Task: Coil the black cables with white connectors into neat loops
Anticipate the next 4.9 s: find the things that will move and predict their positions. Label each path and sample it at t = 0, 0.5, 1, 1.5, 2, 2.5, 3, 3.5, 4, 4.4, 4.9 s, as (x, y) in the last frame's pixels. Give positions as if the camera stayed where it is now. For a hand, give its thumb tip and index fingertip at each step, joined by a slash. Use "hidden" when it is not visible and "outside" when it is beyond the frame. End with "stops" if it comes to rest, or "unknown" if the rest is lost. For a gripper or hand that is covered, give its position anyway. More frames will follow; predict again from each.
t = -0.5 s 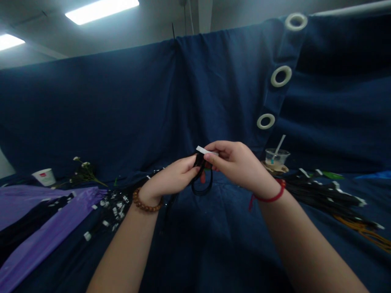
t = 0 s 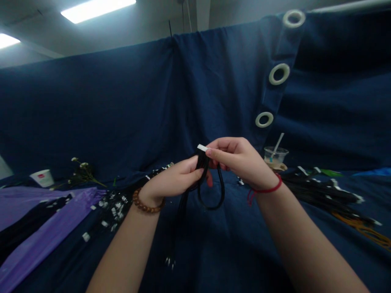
black cable bundle with white connectors: (202, 164) (203, 161) (205, 162) (205, 163) (204, 165) (203, 165) (206, 168) (207, 167) (203, 207) (204, 199) (210, 179)
left hand: (211, 172)/(215, 177) (210, 160)/(218, 162) (211, 164)/(220, 163) (212, 168)/(220, 163) (220, 177)/(222, 167) (217, 174)/(217, 164) (220, 181)/(221, 172) (213, 184)/(203, 188) (206, 167)/(206, 169) (151, 136)/(178, 135) (205, 173)/(206, 162)
right hand: (205, 152)/(203, 157) (208, 148)/(199, 145) (208, 152)/(201, 151) (208, 150)/(204, 152) (208, 150)/(207, 158) (208, 149)/(210, 159) (207, 153)/(206, 159) (210, 152)/(215, 159) (190, 199)/(197, 197) (200, 174)/(207, 178) (204, 160)/(212, 165)

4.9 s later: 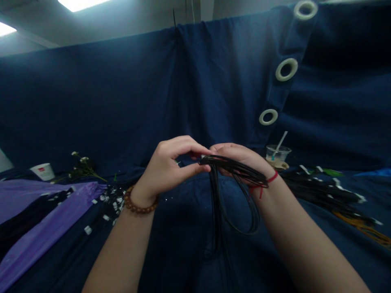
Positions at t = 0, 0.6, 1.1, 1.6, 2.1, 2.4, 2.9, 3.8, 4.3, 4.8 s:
black cable bundle with white connectors: (216, 175) (210, 173) (224, 160) (221, 247) (207, 242) (202, 246) (202, 244) (199, 234) (198, 227) (199, 226)
left hand: (210, 169)/(212, 158) (207, 155)/(201, 144) (233, 218)/(239, 215) outside (207, 221)/(206, 225) (205, 225)/(204, 231) (203, 229)/(204, 234) (202, 226)/(201, 232) (200, 219)/(205, 214) (200, 222)/(204, 213)
right hand: (210, 156)/(217, 162) (205, 158)/(215, 161) (222, 137)/(237, 146) (211, 217)/(216, 225) (201, 225)/(203, 231) (201, 232)/(208, 231) (209, 244)/(202, 233) (198, 225)/(203, 227) (218, 249)/(205, 214) (212, 239)/(209, 249)

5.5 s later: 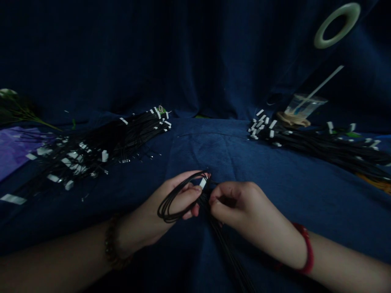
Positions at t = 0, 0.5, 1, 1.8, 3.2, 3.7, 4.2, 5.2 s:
left hand: (206, 186)/(209, 179) (203, 185)/(207, 174) (203, 185)/(209, 176) (207, 197)/(213, 182) (205, 190)/(210, 175) (205, 186)/(209, 174) (206, 189)/(211, 177) (211, 195)/(216, 182)
right hand: (214, 204)/(212, 213) (271, 178)/(281, 200) (336, 117)/(288, 153) (241, 210)/(244, 222) (221, 213)/(214, 227) (293, 166)/(281, 175) (241, 186)/(241, 196) (228, 200)/(226, 210)

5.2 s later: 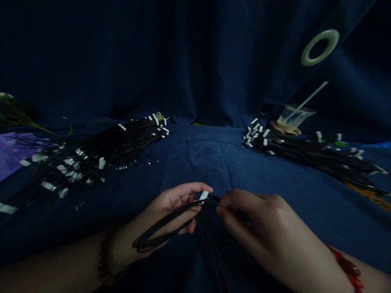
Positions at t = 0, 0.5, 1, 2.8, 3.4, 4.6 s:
black cable bundle with white connectors: (202, 204) (203, 209) (198, 198) (198, 200) (202, 207) (195, 193)
left hand: (206, 204)/(212, 191) (205, 209)/(212, 193) (198, 196)/(202, 181) (199, 197)/(203, 182) (205, 210)/(210, 191) (198, 193)/(198, 177)
right hand: (222, 210)/(221, 219) (221, 210)/(218, 215) (260, 266)/outside (260, 183)/(253, 201) (232, 215)/(233, 226) (267, 252)/(265, 265)

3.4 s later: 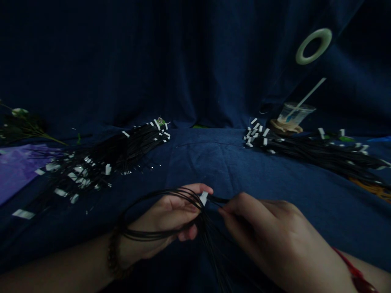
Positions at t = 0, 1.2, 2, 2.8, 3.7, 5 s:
black cable bundle with white connectors: (202, 208) (196, 195) (200, 206) (198, 199) (201, 209) (199, 197)
left hand: (205, 210)/(210, 193) (198, 195)/(199, 179) (202, 199)/(205, 183) (202, 196)/(203, 182) (205, 207)/(209, 187) (202, 198)/(203, 183)
right hand: (230, 215)/(232, 226) (267, 250)/(265, 263) (212, 216)/(203, 226) (277, 177)/(280, 195) (231, 214)/(236, 225) (253, 223)/(245, 215)

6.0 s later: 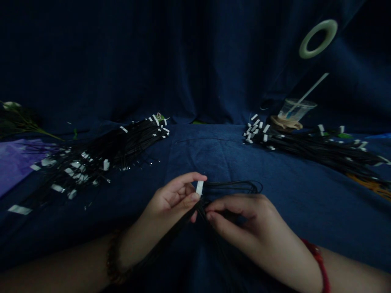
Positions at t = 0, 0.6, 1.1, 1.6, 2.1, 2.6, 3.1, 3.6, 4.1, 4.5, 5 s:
black cable bundle with white connectors: (200, 202) (205, 205) (201, 197) (200, 196) (200, 196) (200, 198) (201, 200) (203, 203) (206, 204) (200, 194) (201, 197)
left hand: (201, 197)/(205, 178) (207, 198)/(208, 183) (204, 199)/(206, 183) (204, 196)/(206, 181) (201, 197)/(203, 180) (201, 201)/(205, 182) (205, 202)/(208, 183) (209, 206)/(211, 186) (210, 203)/(212, 190) (204, 193)/(203, 178) (206, 197)/(205, 180)
right hand: (214, 217)/(199, 222) (218, 213)/(212, 213) (333, 116)/(279, 163) (246, 183)/(229, 187) (275, 161)/(281, 176) (229, 212)/(230, 225) (233, 211)/(233, 223) (232, 215)/(223, 214) (224, 212)/(218, 216) (269, 249)/(274, 262) (213, 217)/(206, 228)

